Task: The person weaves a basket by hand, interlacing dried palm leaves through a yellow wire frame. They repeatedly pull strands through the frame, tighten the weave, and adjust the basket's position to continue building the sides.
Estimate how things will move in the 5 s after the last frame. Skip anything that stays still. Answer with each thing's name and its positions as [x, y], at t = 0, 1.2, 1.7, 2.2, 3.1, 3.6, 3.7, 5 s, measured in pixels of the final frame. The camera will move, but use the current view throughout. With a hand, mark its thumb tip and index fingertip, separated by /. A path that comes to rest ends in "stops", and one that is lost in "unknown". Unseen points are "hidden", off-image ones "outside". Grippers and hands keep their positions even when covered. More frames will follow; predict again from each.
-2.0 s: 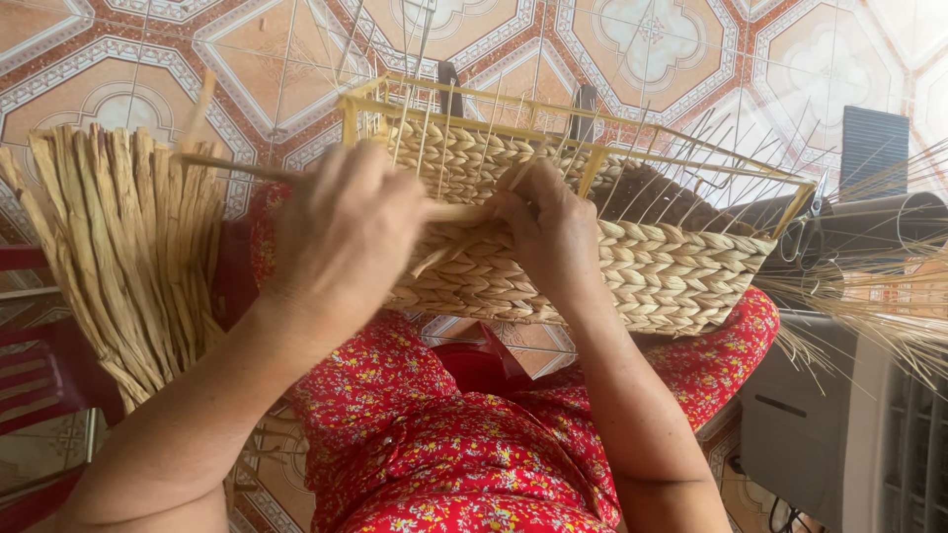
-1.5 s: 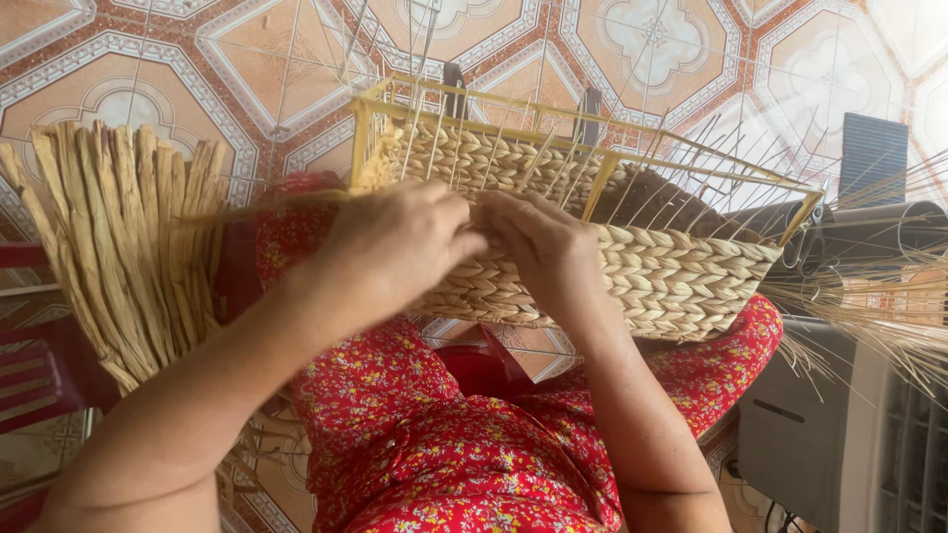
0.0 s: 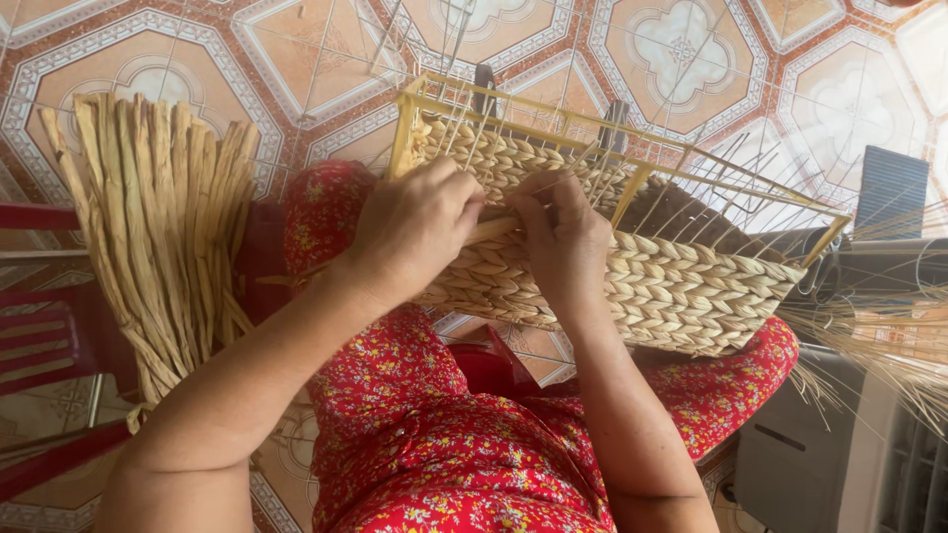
long dried palm leaf strand: hidden [136, 152] hidden hidden [455, 238] [405, 196] [404, 193] [393, 200]
left hand: [487, 197]/[478, 194] [126, 188]/[128, 184] unknown
right hand: [520, 193]/[526, 188] [784, 325]/[802, 317] [746, 315]/[796, 299] [739, 317]/[780, 309] [537, 267]/[546, 254] [812, 294]/[824, 287] [832, 304]/[854, 296] [740, 298]/[770, 275]

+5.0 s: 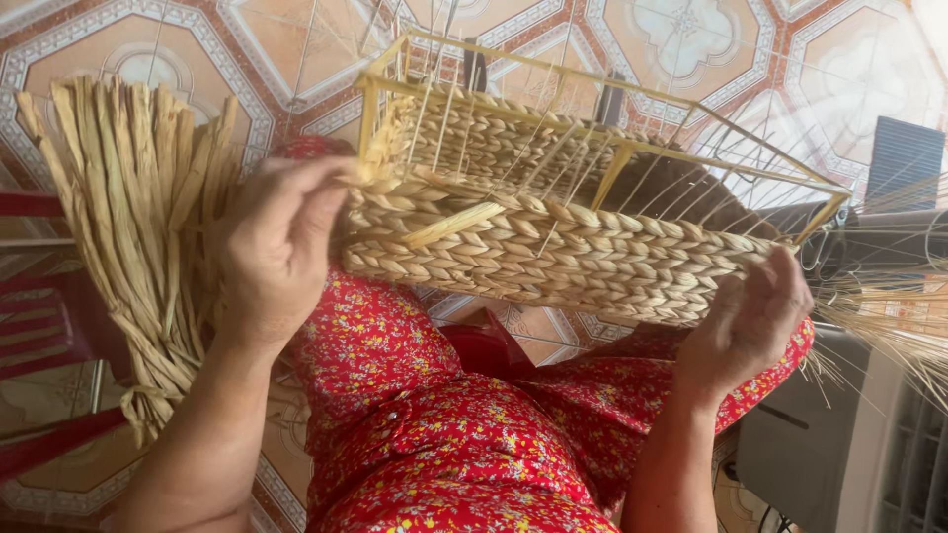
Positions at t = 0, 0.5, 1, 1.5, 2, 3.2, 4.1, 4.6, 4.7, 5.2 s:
woven basket with yellow wire frame: [578, 192] [568, 183] [564, 174] [565, 169] [550, 171] [566, 169] stops
dried palm leaf strand: [430, 234] [430, 234] [430, 234] [212, 253] [385, 184] [392, 221] [286, 224] [225, 226] [248, 222] [353, 207]
long dried palm leaf strand: [355, 178] [318, 212] [316, 210] [303, 212] [407, 168] [243, 150] [210, 175] [282, 81] [307, 110] [372, 181]
left hand: [356, 182]/[358, 168] [479, 198]/[475, 182] [483, 205]/[474, 187] [461, 220]/[456, 164] [416, 168]/[407, 149] [397, 180]/[377, 159] [423, 177]/[408, 172] [411, 139]/[429, 146] [401, 146]/[417, 152] [351, 177]/[334, 171]
right hand: [728, 275]/[757, 250] [507, 196]/[509, 191] [499, 236]/[504, 229] [493, 134]/[497, 142] [449, 181]/[452, 164] [456, 164]/[464, 157] [439, 168]/[439, 154] [454, 154]/[451, 142] [447, 154]/[442, 145] [428, 160]/[432, 153]

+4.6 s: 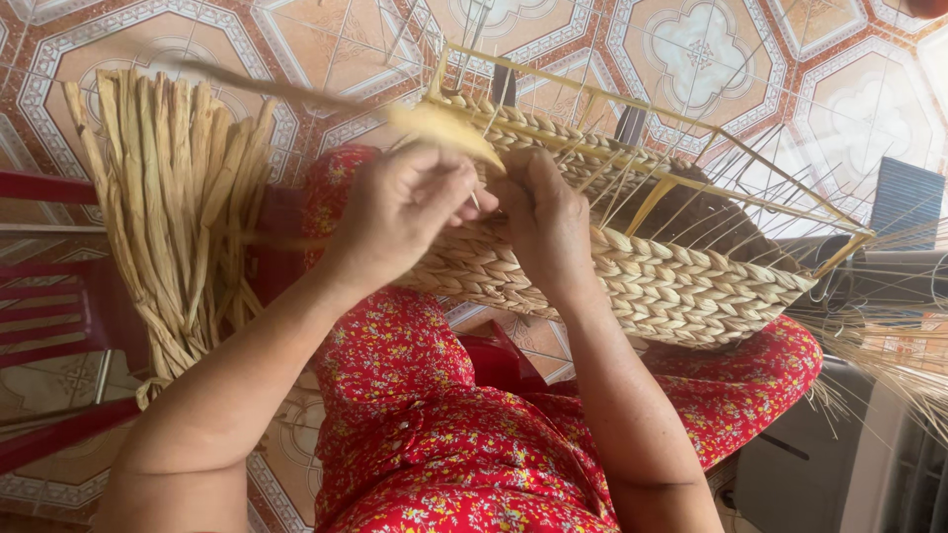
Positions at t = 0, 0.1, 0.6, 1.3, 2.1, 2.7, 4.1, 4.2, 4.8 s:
woven basket with yellow wire frame: [622, 210] [621, 209] [610, 206] [601, 208] [600, 207] [590, 207] stops
dried palm leaf strand: [296, 243] [319, 241] [418, 233] hidden hidden [293, 185] hidden hidden [397, 212]
long dried palm leaf strand: [355, 107] [376, 135] [425, 204] [236, 156] [339, 140] [439, 210] [193, 205] [207, 166] [391, 185]
left hand: [477, 171]/[490, 177] [471, 178]/[483, 183] [405, 199]/[391, 192] [433, 216]/[402, 196] [444, 208]/[436, 205] [414, 238]/[423, 166] [389, 188]/[347, 117] [376, 188]/[340, 128] [384, 211]/[369, 202]
right hand: [505, 183]/[503, 172] [498, 183]/[493, 174] [480, 188]/[486, 181] [446, 203]/[450, 188] [461, 186]/[461, 179] [478, 179]/[483, 170] [437, 187]/[434, 173] [438, 187]/[438, 174] [446, 182]/[442, 172]

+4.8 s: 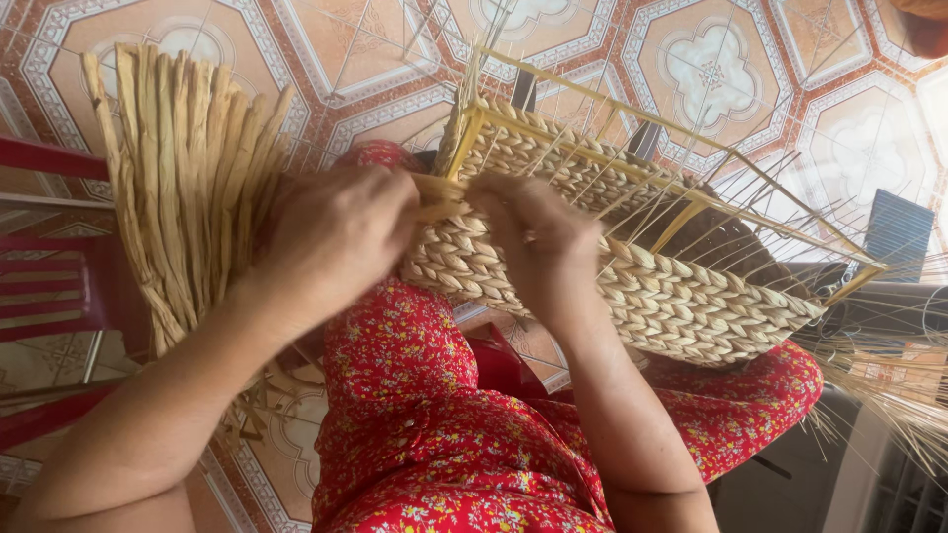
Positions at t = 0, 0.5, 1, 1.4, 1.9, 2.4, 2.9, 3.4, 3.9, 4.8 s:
dried palm leaf strand: [432, 212] [408, 66] [520, 83] [496, 100] [367, 145] [357, 88] [370, 94] [432, 104] [417, 90] [427, 279]
long dried palm leaf strand: [430, 185] [296, 154] [397, 236] [407, 228] [400, 229] [347, 193] [319, 117] [347, 177] [342, 165] [555, 369]
left hand: [419, 210]/[406, 199] [435, 209]/[420, 181] [445, 163]/[470, 153] [439, 143]/[456, 141] [333, 231]/[335, 236] [426, 197]/[422, 180] [432, 157]/[429, 146] [442, 186]/[462, 169] [460, 194]/[470, 184] [457, 202]/[470, 187]
right hand: [488, 187]/[485, 176] [469, 178]/[478, 163] [471, 196]/[470, 160] [475, 189]/[462, 166] [439, 146]/[447, 144] [415, 147]/[435, 149] [409, 154]/[401, 143] [492, 172]/[506, 150] [473, 164]/[494, 146] [561, 398]/[542, 391]

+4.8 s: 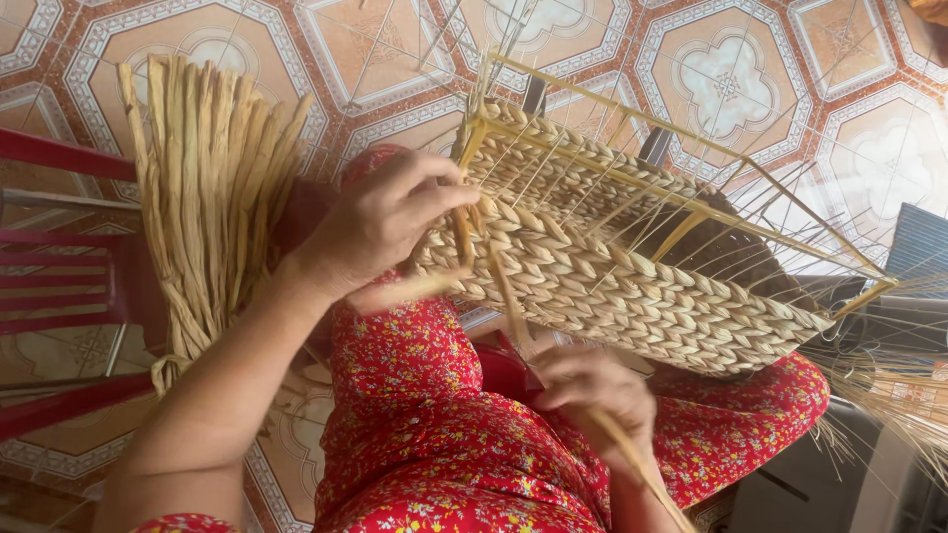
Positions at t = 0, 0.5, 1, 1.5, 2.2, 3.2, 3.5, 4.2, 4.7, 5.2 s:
dried palm leaf strand: [430, 281] [397, 181] [526, 219] [520, 224] hidden [511, 272] [513, 247] [540, 236] [551, 239] [562, 242]
long dried palm leaf strand: [555, 370] [525, 378] [525, 378] [555, 371] [574, 341] [606, 243] [563, 242] [588, 210] [525, 269] [533, 281]
left hand: [458, 206]/[471, 191] [475, 192]/[468, 193] [476, 194]/[489, 201] [484, 178]/[483, 177] [489, 195]/[486, 195] [507, 210]/[497, 205] [516, 195]/[511, 198] [525, 204]/[511, 208] [520, 194]/[513, 200] [536, 198]/[536, 202]
right hand: [562, 400]/[544, 393] [495, 211]/[503, 179] [540, 239]/[561, 224] [515, 305]/[505, 289] [518, 206]/[518, 185] [579, 249]/[602, 221] [585, 256]/[598, 257] [573, 246]/[575, 242] [551, 231]/[553, 222] [567, 246]/[587, 248]

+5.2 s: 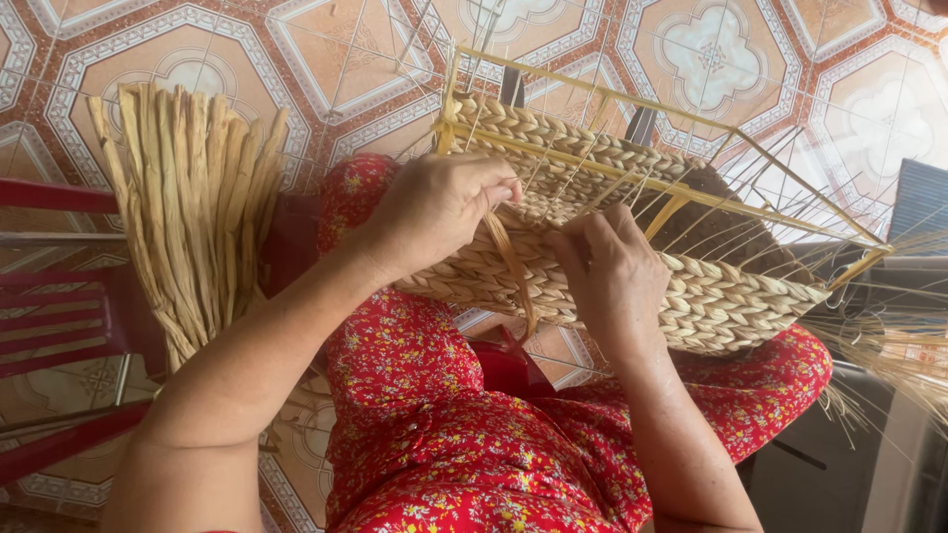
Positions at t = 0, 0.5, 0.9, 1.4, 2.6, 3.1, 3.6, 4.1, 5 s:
woven basket with yellow wire frame: [616, 210] [611, 216] [581, 221] [607, 220] stops
long dried palm leaf strand: [517, 274] [500, 258] stops
pale dried palm leaf strand: hidden hidden hidden [194, 220] [743, 389] [741, 369] [651, 319] [622, 367] [690, 363]
left hand: [512, 191]/[512, 195] [504, 197]/[513, 172] [215, 170]/[217, 170] [209, 205]/[207, 208] [558, 359]/[559, 346] [570, 374]/[583, 315] [561, 383]/[556, 375] [591, 356]/[589, 341] [595, 366]/[562, 358]
right hand: [547, 237]/[567, 237] [507, 289]/[521, 274] [595, 290]/[595, 275] [576, 297]/[573, 282] [864, 329]/[855, 303] [639, 359]/[643, 338] [654, 326]/[645, 301] [632, 385]/[642, 382] [735, 384]/[760, 366]

